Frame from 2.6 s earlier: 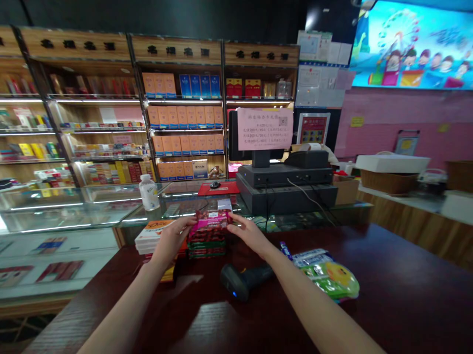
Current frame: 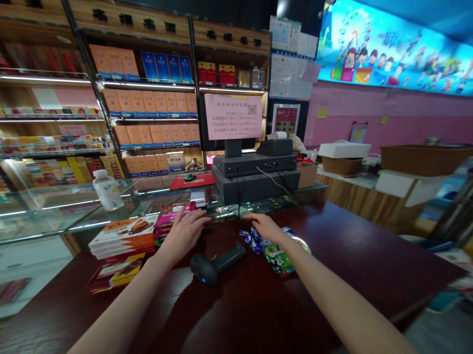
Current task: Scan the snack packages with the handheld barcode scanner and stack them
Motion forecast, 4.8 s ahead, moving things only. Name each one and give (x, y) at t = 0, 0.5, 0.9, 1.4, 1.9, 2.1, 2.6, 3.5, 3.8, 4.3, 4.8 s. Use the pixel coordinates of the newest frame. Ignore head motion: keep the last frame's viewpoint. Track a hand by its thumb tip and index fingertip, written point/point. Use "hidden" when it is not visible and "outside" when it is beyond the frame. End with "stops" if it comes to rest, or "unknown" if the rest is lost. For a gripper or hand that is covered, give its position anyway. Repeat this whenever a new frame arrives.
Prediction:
green snack pack with yellow duck: (287, 249) (287, 249) (287, 249) (289, 246) (285, 240) (273, 232) (246, 220) (211, 226) (201, 228) (199, 231) (201, 234)
left hand: (201, 226)/(210, 221) (222, 231)/(232, 228) (248, 238)/(255, 234) (277, 260)/(275, 235) (274, 251)/(273, 229) (264, 242)/(263, 223) (234, 234)/(233, 218) (199, 242)/(196, 225) (189, 245)/(185, 227) (187, 249)/(181, 227) (187, 250)/(189, 235)
right hand: (255, 223)/(243, 218) (273, 225)/(261, 221) (279, 226)/(270, 223) (280, 227)/(273, 224) (280, 222)/(274, 221) (278, 216)/(273, 219) (261, 230)/(257, 211) (234, 233)/(228, 213) (225, 234)/(219, 215) (224, 238)/(220, 220) (225, 236)/(223, 221)

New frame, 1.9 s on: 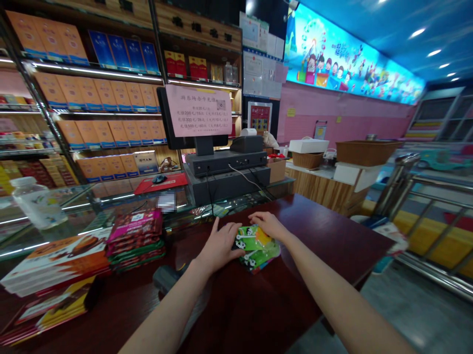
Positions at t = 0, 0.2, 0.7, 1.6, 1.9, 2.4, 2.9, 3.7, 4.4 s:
green snack pack with yellow duck: (254, 238) (242, 232) (213, 223) (171, 236) (158, 240) (154, 244) (157, 247) (159, 249) (155, 251)
left hand: (245, 251)/(244, 227) (235, 243)/(234, 223) (203, 239)/(202, 221) (161, 255)/(156, 236) (149, 259)/(142, 240) (146, 265)/(136, 241) (145, 267)/(147, 248) (147, 268)/(140, 240) (152, 269)/(136, 237)
right hand: (253, 219)/(247, 219) (250, 214)/(246, 217) (233, 231)/(228, 211) (203, 238)/(195, 217) (193, 240)/(185, 220) (191, 245)/(185, 226) (191, 243)/(189, 227) (195, 237)/(194, 231) (193, 240)/(193, 233)

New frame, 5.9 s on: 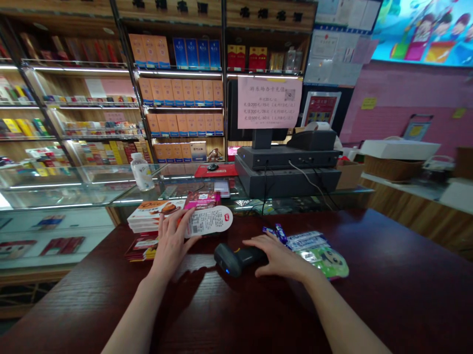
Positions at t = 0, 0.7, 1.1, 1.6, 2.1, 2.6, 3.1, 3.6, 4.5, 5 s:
green snack pack with yellow duck: (208, 221) (207, 223) (207, 224) (208, 225) (208, 225) (208, 224) (222, 228) (227, 230) (232, 231) (228, 228)
left hand: (197, 233)/(194, 209) (196, 235)/(193, 212) (197, 235)/(194, 213) (197, 236)/(195, 213) (197, 236)/(195, 213) (197, 234)/(194, 212) (207, 238)/(206, 216) (211, 238)/(204, 213) (203, 235)/(208, 226) (202, 229)/(206, 221)
right hand: (256, 277)/(243, 244) (249, 266)/(238, 247) (245, 266)/(236, 243) (244, 271)/(235, 251) (246, 272)/(234, 248) (251, 277)/(238, 252) (250, 235)/(246, 221) (250, 231)/(248, 227) (252, 235)/(252, 225) (248, 241)/(247, 224)

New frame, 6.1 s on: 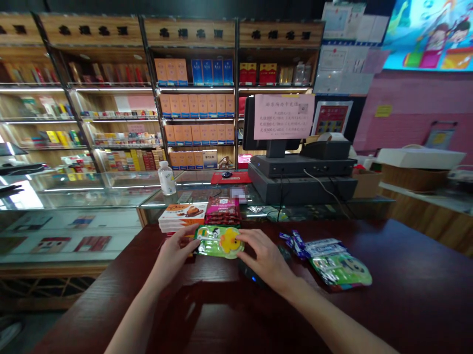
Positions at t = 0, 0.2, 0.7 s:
green snack pack with yellow duck: (220, 242) (200, 254) (183, 282)
left hand: (199, 239)/(198, 226) (179, 255)/(180, 240) (160, 280)/(166, 269)
right hand: (241, 251)/(235, 239) (220, 266)/(215, 256) (199, 291)/(199, 281)

